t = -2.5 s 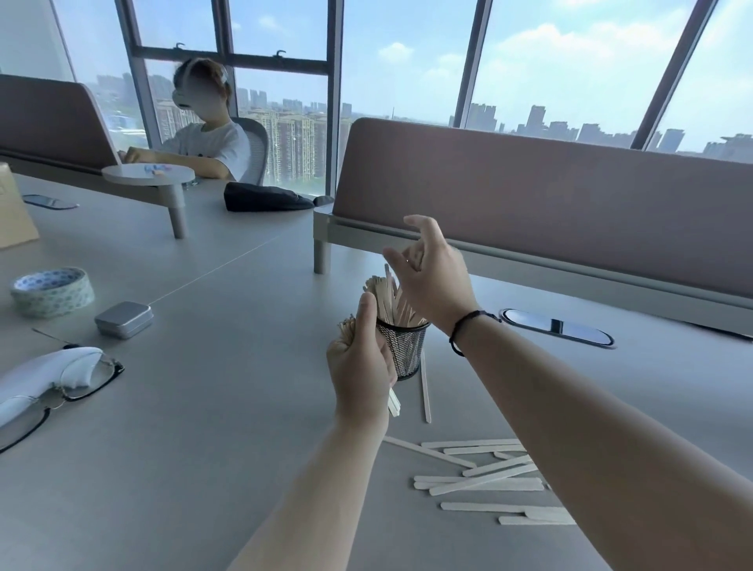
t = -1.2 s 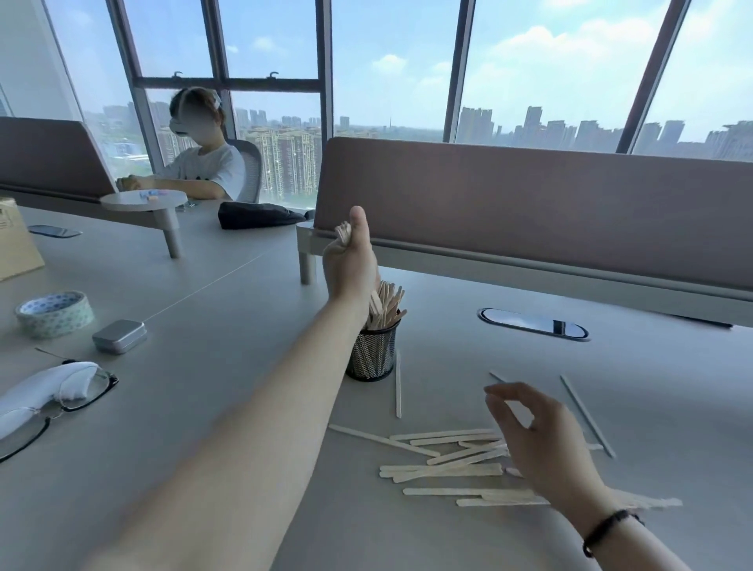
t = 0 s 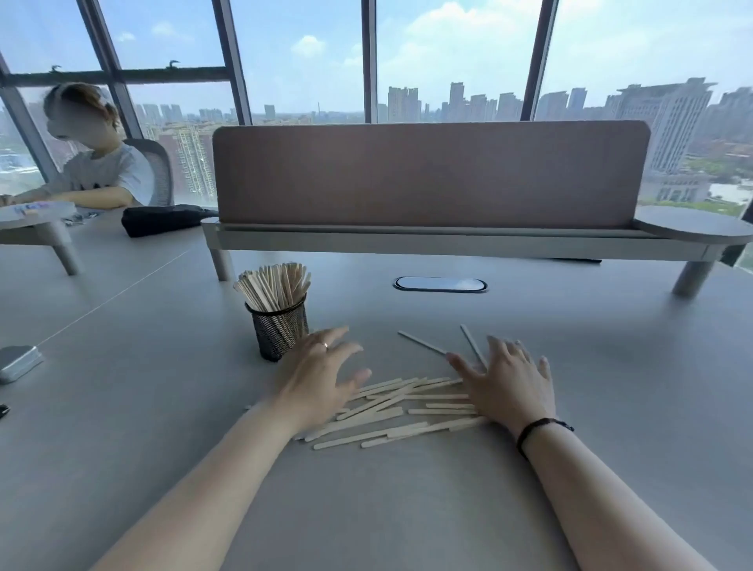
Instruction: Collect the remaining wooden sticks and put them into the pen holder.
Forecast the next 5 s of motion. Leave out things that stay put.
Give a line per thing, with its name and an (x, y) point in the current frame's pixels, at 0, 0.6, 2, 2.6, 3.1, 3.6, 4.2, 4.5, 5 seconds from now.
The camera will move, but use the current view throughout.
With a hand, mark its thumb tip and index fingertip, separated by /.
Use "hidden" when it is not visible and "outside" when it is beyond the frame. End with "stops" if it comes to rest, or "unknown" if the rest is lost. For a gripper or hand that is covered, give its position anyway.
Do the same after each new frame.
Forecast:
bundle of wooden sticks: (376, 407) (389, 407) (397, 412) (388, 409) (398, 401) (402, 407) stops
small bundle of wooden sticks: (429, 426) (440, 443) (403, 430) (400, 431) (401, 417) (412, 426) (417, 427) (420, 428) (424, 430)
left hand: (367, 369)/(357, 349) (414, 420)/(404, 369) (414, 485)/(410, 363) (400, 465)/(399, 371) (424, 425)/(412, 371) (410, 429)/(404, 378) (406, 413)/(404, 394) (411, 415)/(401, 403) (416, 407)/(403, 398)
right hand: (452, 354)/(483, 340) (440, 367)/(442, 379) (393, 455)/(400, 368) (413, 395)/(421, 367) (393, 367)/(402, 355) (464, 339)/(445, 347) (407, 391)/(403, 399) (409, 404)/(420, 407) (423, 367)/(437, 388)

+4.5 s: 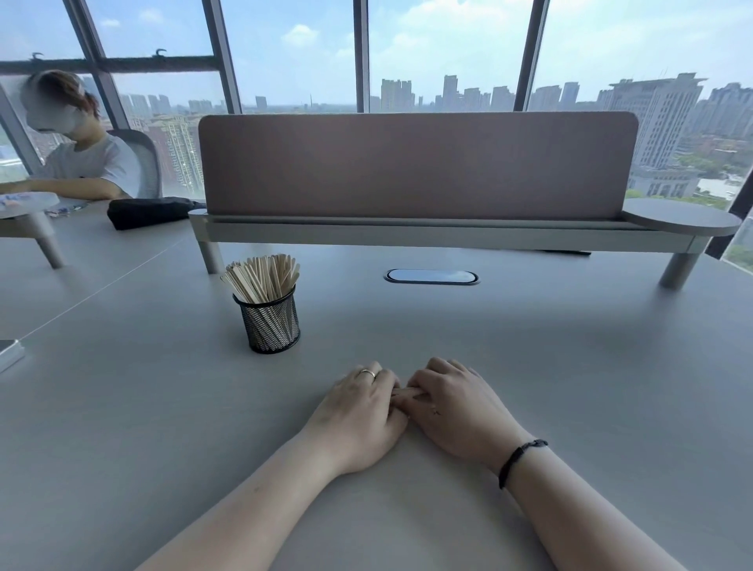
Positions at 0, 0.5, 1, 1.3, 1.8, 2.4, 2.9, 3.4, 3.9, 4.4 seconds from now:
bundle of wooden sticks: (395, 396) (397, 396) (324, 340) (314, 346) (308, 349) (306, 352) (303, 354) (302, 367) (241, 357) (243, 349)
small bundle of wooden sticks: (410, 419) (414, 420) (384, 421) (389, 426) (406, 434) (373, 417) (424, 351) (394, 376) (298, 243) (263, 271)
left hand: (400, 405)/(392, 394) (406, 398)/(393, 390) (346, 330)/(328, 358) (341, 326)/(317, 374) (323, 326)/(323, 379) (325, 326)/(317, 374) (329, 322)/(312, 368) (333, 325)/(305, 375) (253, 308)/(235, 354) (249, 301)/(239, 347)
right hand: (399, 395)/(410, 398) (413, 357)/(427, 378) (377, 438)/(379, 395) (387, 426)/(393, 414) (391, 428)/(407, 421) (369, 416)/(381, 412) (387, 328)/(421, 370) (362, 329)/(394, 368) (286, 192)/(301, 237) (249, 219)/(242, 235)

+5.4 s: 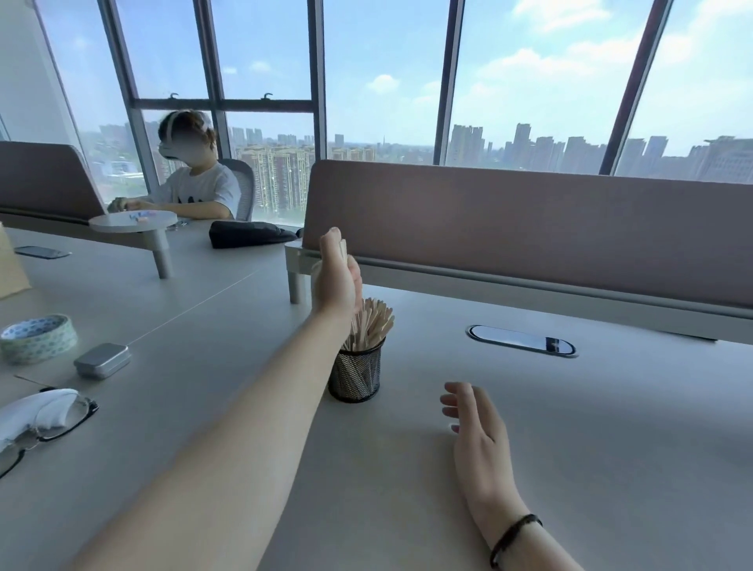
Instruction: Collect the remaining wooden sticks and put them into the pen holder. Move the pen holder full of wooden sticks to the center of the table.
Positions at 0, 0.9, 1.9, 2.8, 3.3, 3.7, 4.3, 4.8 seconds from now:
black mesh pen holder: (356, 371) (356, 371) (356, 371) (356, 371) (356, 371) (379, 397) (383, 399) (397, 399)
bundle of wooden sticks: (347, 288) (358, 324) hidden hidden hidden hidden hidden hidden
left hand: (339, 231)/(348, 271) (364, 274)/(365, 290) (410, 304)/(401, 308) (366, 305)/(360, 295) (320, 303)/(351, 313) (344, 391)/(359, 371) (383, 416)/(362, 376) (420, 426)/(391, 393)
right hand: (463, 387)/(440, 391) (462, 387)/(438, 399) (454, 387)/(434, 399) (449, 388)/(431, 403) (438, 405)/(434, 412) (383, 446)/(401, 390) (388, 393)/(393, 370) (393, 414)/(410, 379)

